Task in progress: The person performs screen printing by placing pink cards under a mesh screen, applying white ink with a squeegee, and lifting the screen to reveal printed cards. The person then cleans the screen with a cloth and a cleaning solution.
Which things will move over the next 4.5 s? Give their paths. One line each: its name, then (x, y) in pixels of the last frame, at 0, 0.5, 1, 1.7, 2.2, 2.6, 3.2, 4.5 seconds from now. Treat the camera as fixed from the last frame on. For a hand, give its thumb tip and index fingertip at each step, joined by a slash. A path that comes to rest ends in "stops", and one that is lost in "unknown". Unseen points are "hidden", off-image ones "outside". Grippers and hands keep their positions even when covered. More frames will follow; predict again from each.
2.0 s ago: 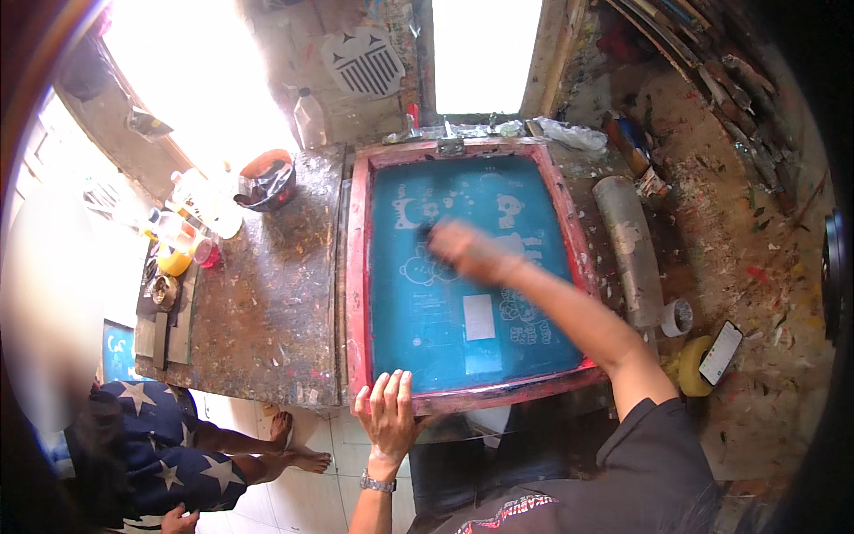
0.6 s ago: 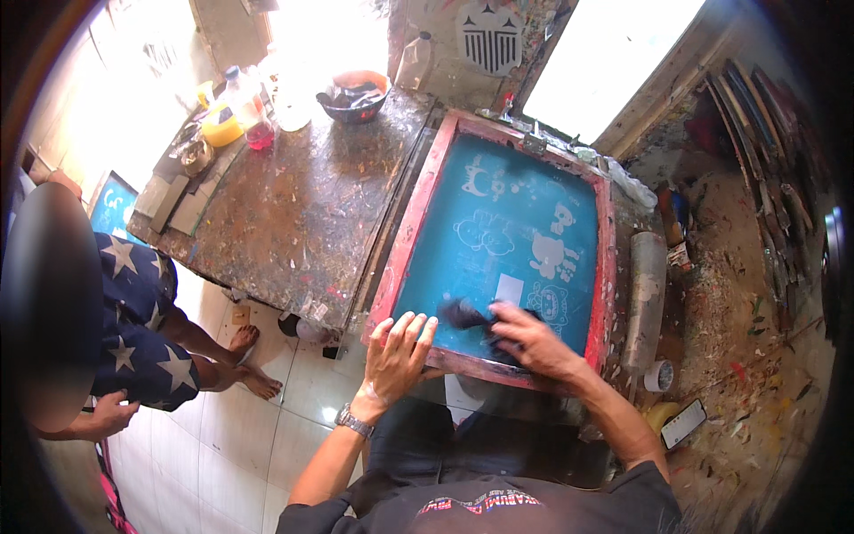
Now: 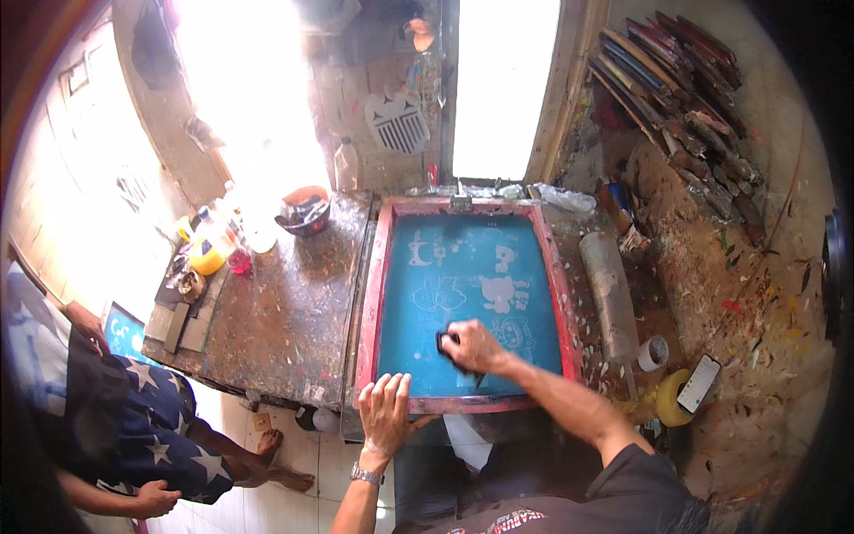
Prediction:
black cleaning cloth: (448, 347) (372, 401) (312, 346) stops
left hand: (435, 415)/(406, 377) (397, 388)/(384, 383) (315, 344)/(301, 340) stops
right hand: (448, 339)/(456, 340) (390, 395)/(366, 394) (441, 314)/(448, 293) (439, 318)/(446, 290) (436, 317)/(442, 286) (428, 317)/(433, 289) (490, 276)/(496, 259) (499, 273)/(504, 263)

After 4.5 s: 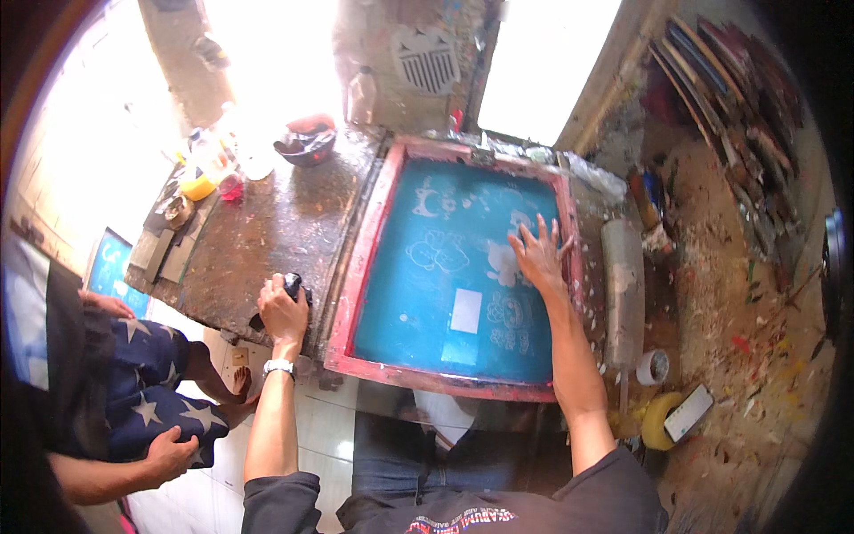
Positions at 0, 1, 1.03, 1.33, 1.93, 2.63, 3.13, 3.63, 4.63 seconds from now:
right hand: (510, 240)/(518, 229) (478, 227)/(472, 208) (480, 227)/(472, 208) (487, 222)/(472, 204) (486, 223)/(466, 213) (516, 199)/(498, 185) (518, 215)/(500, 204) (502, 231)/(486, 228) (518, 220)/(501, 212)

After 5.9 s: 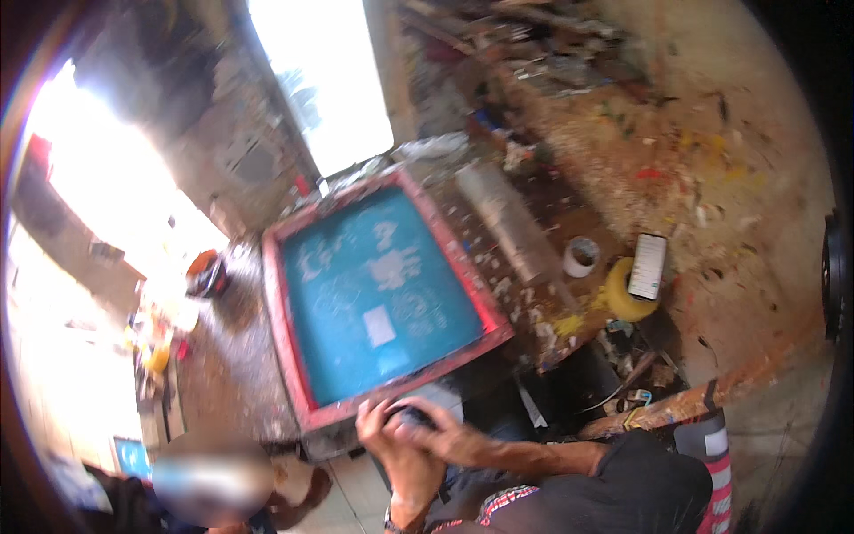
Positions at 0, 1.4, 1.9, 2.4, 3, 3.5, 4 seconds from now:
black cleaning cloth: (407, 421) (396, 452) (399, 310) hidden hidden hidden hidden
red-framed blue mesh printing screen: (378, 294) (369, 284) (368, 287) (375, 289) (376, 292) (358, 302) (358, 302)
left hand: (429, 430)/(398, 409) (356, 409)/(314, 397) (369, 408)/(330, 397) (363, 410)/(323, 396) (354, 413)/(315, 395) (384, 445)/(340, 439) (374, 510)/(353, 519)
right hand: (401, 431)/(390, 405) (391, 461)/(374, 446) (364, 337)/(374, 322) (374, 347)/(383, 337) (531, 275)/(537, 267) (464, 322)/(461, 327) (371, 452)/(374, 451)

